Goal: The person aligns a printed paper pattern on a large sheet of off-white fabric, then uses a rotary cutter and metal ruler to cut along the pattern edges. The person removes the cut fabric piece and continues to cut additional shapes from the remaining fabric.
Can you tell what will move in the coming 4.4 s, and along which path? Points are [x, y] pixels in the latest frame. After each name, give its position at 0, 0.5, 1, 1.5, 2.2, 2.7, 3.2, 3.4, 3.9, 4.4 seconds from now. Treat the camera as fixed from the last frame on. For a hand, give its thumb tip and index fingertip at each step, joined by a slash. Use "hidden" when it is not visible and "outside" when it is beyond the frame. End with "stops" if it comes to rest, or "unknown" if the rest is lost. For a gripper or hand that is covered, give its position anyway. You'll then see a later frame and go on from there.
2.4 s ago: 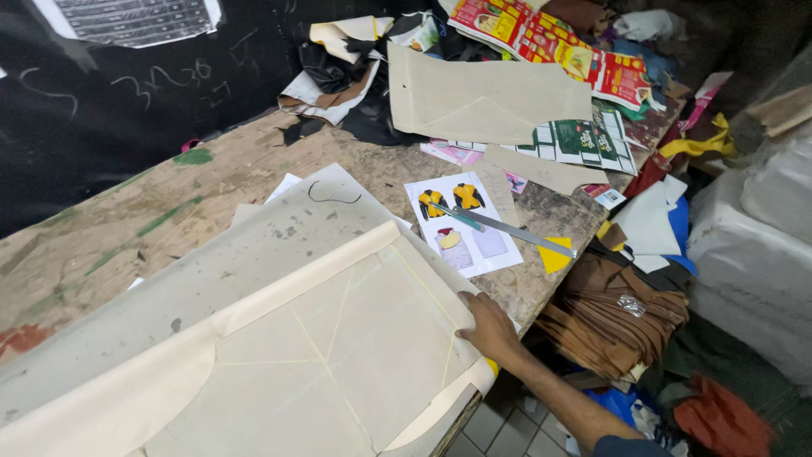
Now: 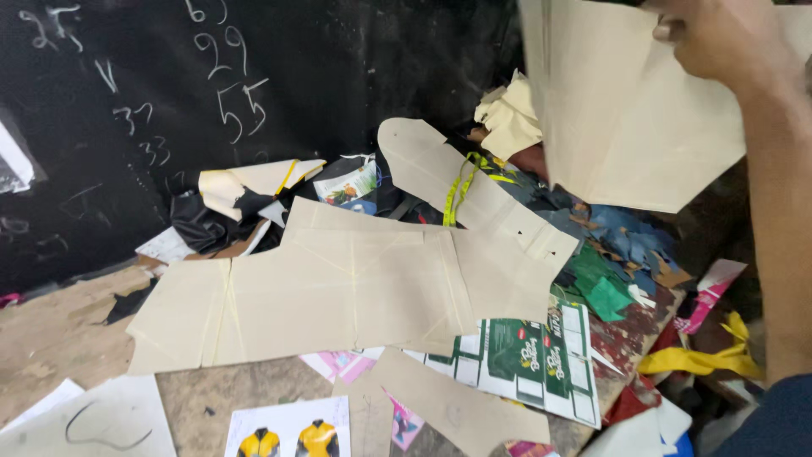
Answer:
cardboard pattern with red Mousline print on one side: [641, 102] outside hidden hidden outside outside outside outside outside outside
left hand: outside/[229, 422] outside outside unknown
right hand: [674, 28]/[665, 21] [674, 173]/[635, 156] unknown

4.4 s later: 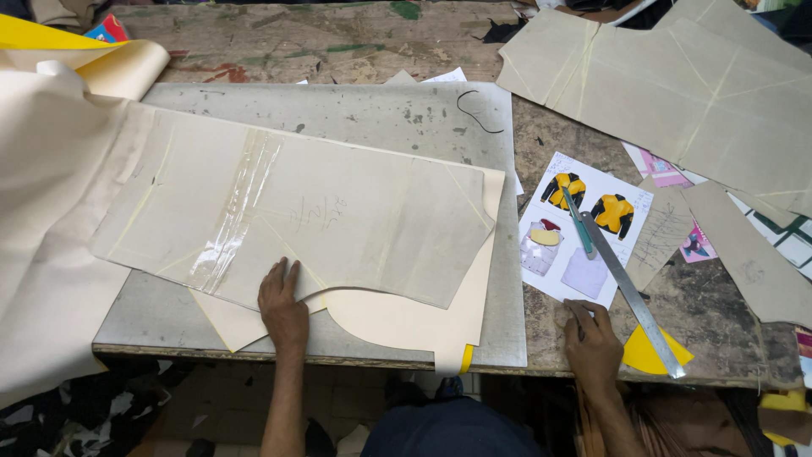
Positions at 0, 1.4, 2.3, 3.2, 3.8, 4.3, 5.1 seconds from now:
cardboard pattern with red Mousline print on one side: [294, 213] [281, 221] [287, 224] [296, 209] [283, 225] [282, 225] [288, 214]

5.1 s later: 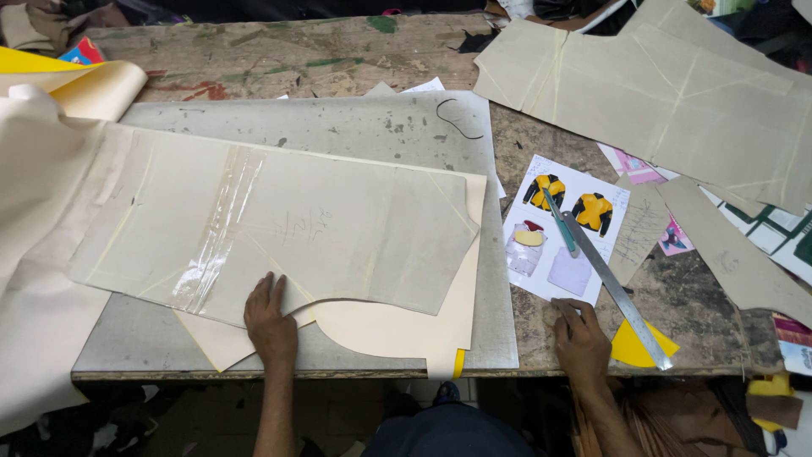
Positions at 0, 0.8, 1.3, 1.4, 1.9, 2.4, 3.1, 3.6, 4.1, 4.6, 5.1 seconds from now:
cardboard pattern with red Mousline print on one side: [273, 226] [286, 231] [274, 236] [273, 239] [272, 240] [271, 242] [212, 244] [126, 161] [256, 227] [299, 260] [277, 258]
left hand: [276, 316]/[279, 279] [273, 328]/[262, 287] [266, 332]/[250, 292] [265, 332]/[251, 291] [267, 329]/[264, 296] [269, 322]/[265, 296] [200, 249]/[197, 227] outside [179, 276]/[176, 259] [230, 294]/[227, 285] [232, 294]/[230, 286]
right hand: [560, 319]/[556, 302] [562, 315]/[557, 310] [567, 314]/[565, 301] [568, 317]/[566, 304] [567, 325]/[561, 312] [566, 323]/[560, 311] [514, 317]/[516, 306] [373, 301]/[383, 267] [431, 300]/[452, 266] [438, 308]/[458, 275] [434, 316]/[458, 277]

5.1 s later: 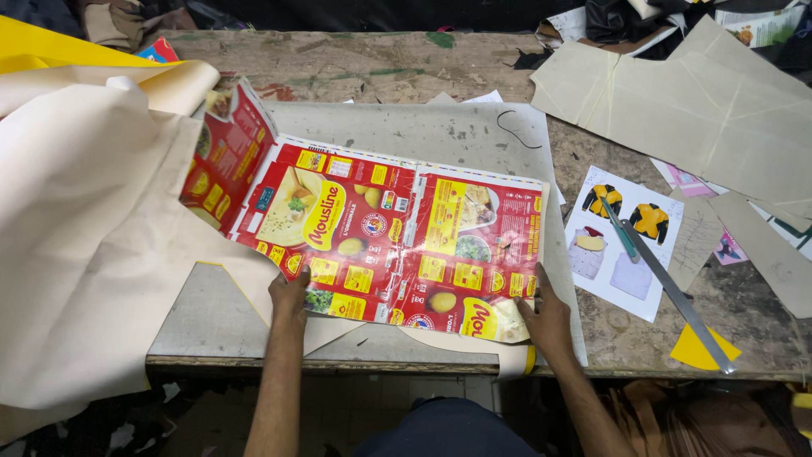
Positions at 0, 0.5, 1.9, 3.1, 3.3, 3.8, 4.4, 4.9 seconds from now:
cardboard pattern with red Mousline print on one side: [362, 235] [360, 229] [374, 229] [394, 233] [399, 234] [400, 235] [390, 241] [361, 238]
left hand: [308, 267]/[303, 261] [308, 269]/[303, 262] [313, 266]/[310, 260] [331, 267]/[294, 253] [329, 268]/[301, 254] [327, 272]/[298, 258] [350, 208]/[339, 168] [341, 195]/[337, 147]
right hand: [517, 300]/[542, 265] [517, 300]/[533, 266] [531, 302]/[547, 279] [537, 304]/[559, 274] [536, 306]/[555, 276] [534, 308]/[551, 278] [536, 314]/[558, 283] [517, 308]/[533, 280]

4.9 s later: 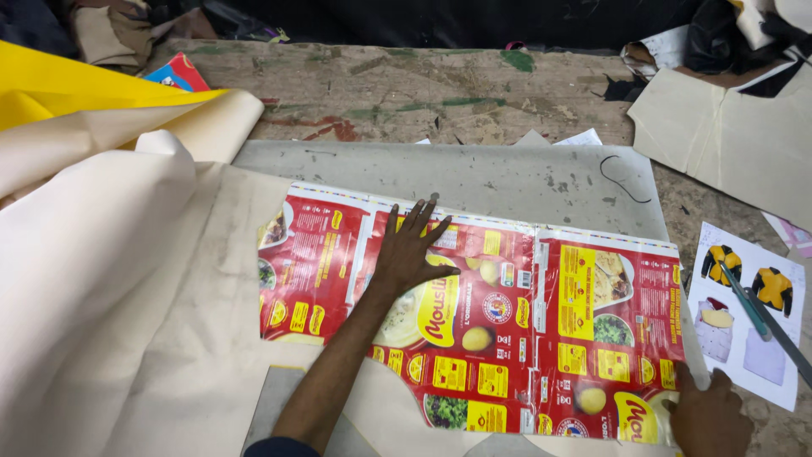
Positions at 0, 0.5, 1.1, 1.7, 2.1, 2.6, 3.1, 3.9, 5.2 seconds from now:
cardboard pattern with red Mousline print on one side: [469, 317] [448, 276] [462, 249] [471, 246] [474, 249] [477, 252] [475, 260] [464, 267] [461, 290]
left hand: [455, 274]/[447, 216] [459, 259]/[456, 202] [459, 247]/[455, 194] [452, 248]/[451, 195] [454, 247]/[453, 197] [442, 242]/[430, 195] [437, 231]/[402, 191] [371, 204]/[315, 171] [317, 192]/[306, 187]
right hand: [667, 404]/[683, 368] [462, 248]/[491, 209] [544, 235]/[580, 208] [561, 229]/[591, 203] [564, 238]/[597, 209] [590, 235]/[644, 217] [593, 232]/[654, 220] [578, 244]/[631, 238] [582, 240]/[637, 234]

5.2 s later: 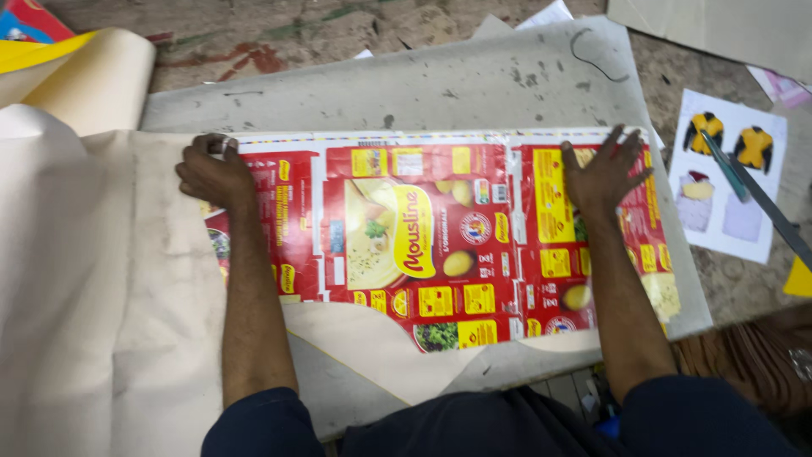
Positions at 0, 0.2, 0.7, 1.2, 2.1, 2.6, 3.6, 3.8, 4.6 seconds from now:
teal utility knife: [727, 169] [727, 169] [727, 169] [727, 169] [716, 126] [709, 118] [678, 130] [678, 130] [646, 114]
left hand: [232, 145]/[215, 141] [240, 149]/[219, 135] [563, 207]/[540, 156] [559, 199]/[536, 131] [536, 177]/[543, 126] [548, 165]/[563, 127] [563, 173]/[577, 124] [538, 186]/[588, 125] [551, 185]/[594, 129]
right hand: [565, 148]/[624, 129] [564, 146]/[623, 127] [562, 147]/[625, 126] [588, 168]/[627, 120] [720, 146]/[724, 139] [714, 131]/[723, 118] [705, 198]/[695, 179] [693, 194]/[692, 178] [653, 122]/[650, 118]

